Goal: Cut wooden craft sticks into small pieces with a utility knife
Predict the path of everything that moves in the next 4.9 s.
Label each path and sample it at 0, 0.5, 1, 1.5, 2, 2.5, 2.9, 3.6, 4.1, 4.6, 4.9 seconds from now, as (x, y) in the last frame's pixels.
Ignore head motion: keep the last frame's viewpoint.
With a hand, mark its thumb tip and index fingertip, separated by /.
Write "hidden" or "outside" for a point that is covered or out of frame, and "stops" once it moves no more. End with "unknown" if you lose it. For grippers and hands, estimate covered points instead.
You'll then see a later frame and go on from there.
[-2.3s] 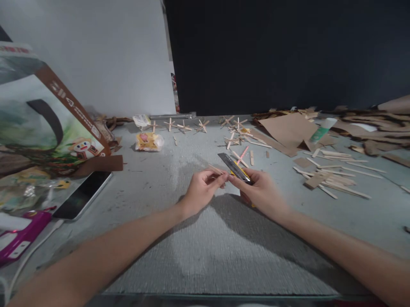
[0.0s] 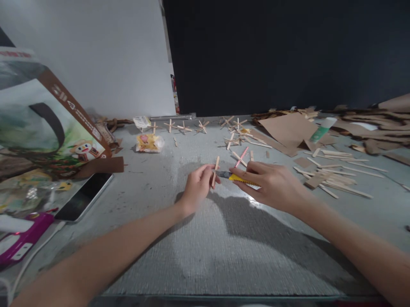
yellow and black utility knife: (243, 180) (244, 181) (241, 185) (237, 188) (235, 190) (236, 190) (237, 190) (237, 191) (236, 190) (246, 180) (241, 177)
flat wooden craft stick: (216, 171) (215, 179) (217, 177) (217, 178) (215, 179) (215, 180) (216, 179) (217, 181) (217, 179) (214, 176) (220, 181)
left hand: (214, 166)/(220, 171) (222, 166)/(219, 174) (222, 172)/(225, 166) (219, 170)/(226, 172) (216, 168)/(224, 178) (215, 171)/(224, 178) (217, 171)/(224, 178) (219, 172)/(225, 181) (221, 176)/(226, 178) (217, 173)/(222, 173) (224, 185)/(229, 175)
right hand: (237, 180)/(230, 173) (237, 183)/(232, 175) (237, 185)/(232, 178) (232, 189)/(230, 184) (230, 191)/(227, 189) (229, 190)/(227, 190) (231, 190)/(227, 190) (232, 190)/(228, 191) (230, 190)/(231, 191) (234, 180)/(235, 184) (224, 181)/(231, 187)

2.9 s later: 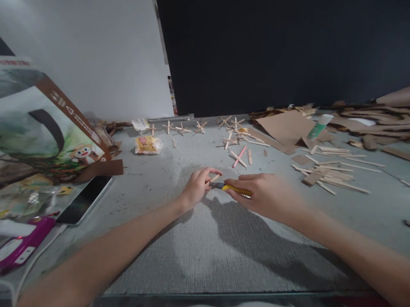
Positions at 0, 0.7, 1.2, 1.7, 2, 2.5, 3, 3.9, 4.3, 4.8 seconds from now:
yellow and black utility knife: (235, 189) (235, 190) (233, 189) (243, 179) (238, 176) (240, 171) (243, 167) (247, 164) (240, 179) (238, 181)
flat wooden craft stick: (214, 179) (215, 180) (215, 179) (212, 176) (218, 181) (216, 169) (204, 163) (220, 164) (213, 162) (214, 162)
left hand: (214, 171)/(222, 177) (216, 172)/(223, 181) (219, 176)/(224, 177) (215, 173)/(220, 173) (222, 185)/(227, 175) (232, 174)/(228, 176) (216, 165)/(213, 171) (222, 173)/(222, 185) (216, 170)/(216, 180) (215, 172)/(216, 179)
right hand: (229, 189)/(225, 189) (229, 189)/(226, 190) (228, 190)/(229, 190) (231, 180)/(232, 184) (221, 181)/(229, 186) (224, 174)/(229, 180) (233, 166)/(237, 171) (236, 163)/(233, 160) (231, 178)/(221, 173) (229, 180)/(220, 176)

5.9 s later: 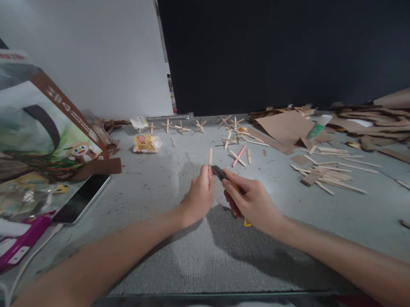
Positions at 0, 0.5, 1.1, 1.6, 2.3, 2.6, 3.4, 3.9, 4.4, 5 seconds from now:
yellow and black utility knife: (232, 186) (231, 186) (237, 191) (237, 190) (237, 194) (238, 194) (242, 194) (236, 191) (240, 190) (240, 194)
left hand: (215, 172)/(212, 180) (212, 171)/(210, 181) (214, 173)/(212, 180) (214, 167)/(213, 181) (215, 161)/(210, 177) stops

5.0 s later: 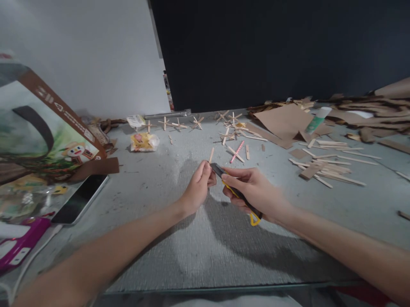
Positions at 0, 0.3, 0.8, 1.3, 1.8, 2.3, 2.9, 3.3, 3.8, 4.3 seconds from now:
yellow and black utility knife: (236, 190) (237, 191) (240, 185) (240, 167) (240, 166) (240, 166) (241, 167) (243, 166) (250, 159) (243, 168)
flat wooden craft stick: (211, 159) (210, 159) (207, 158) (219, 170) (223, 166) (226, 163) (226, 164) (225, 164) (231, 161) (214, 166)
left hand: (211, 159)/(210, 176) (211, 159)/(210, 176) (208, 157)/(208, 174) (221, 167)/(220, 186) (224, 172)/(224, 188) (225, 174)/(221, 190) (225, 174)/(220, 191) (226, 175)/(220, 191) (225, 173)/(216, 189) (218, 166)/(214, 177)
right hand: (216, 176)/(216, 181) (215, 177)/(220, 181) (224, 166)/(227, 173) (216, 172)/(225, 175) (221, 167)/(228, 172) (220, 166)/(230, 172) (219, 169)/(230, 172) (223, 163)/(232, 171) (229, 157)/(236, 166) (223, 168)/(230, 172)

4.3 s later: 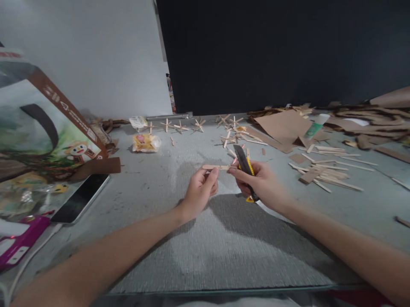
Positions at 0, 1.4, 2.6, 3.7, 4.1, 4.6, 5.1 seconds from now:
yellow and black utility knife: (246, 170) (243, 175) stops
flat wooden craft stick: (217, 167) (217, 162) (213, 158) (224, 169) stops
left hand: (221, 167)/(217, 178) (215, 170)/(216, 177) (213, 163)/(213, 169) (221, 171)/(223, 181) stops
right hand: (226, 169)/(233, 174) (231, 174)/(229, 175) (231, 173)/(223, 169) (235, 174)/(219, 169) stops

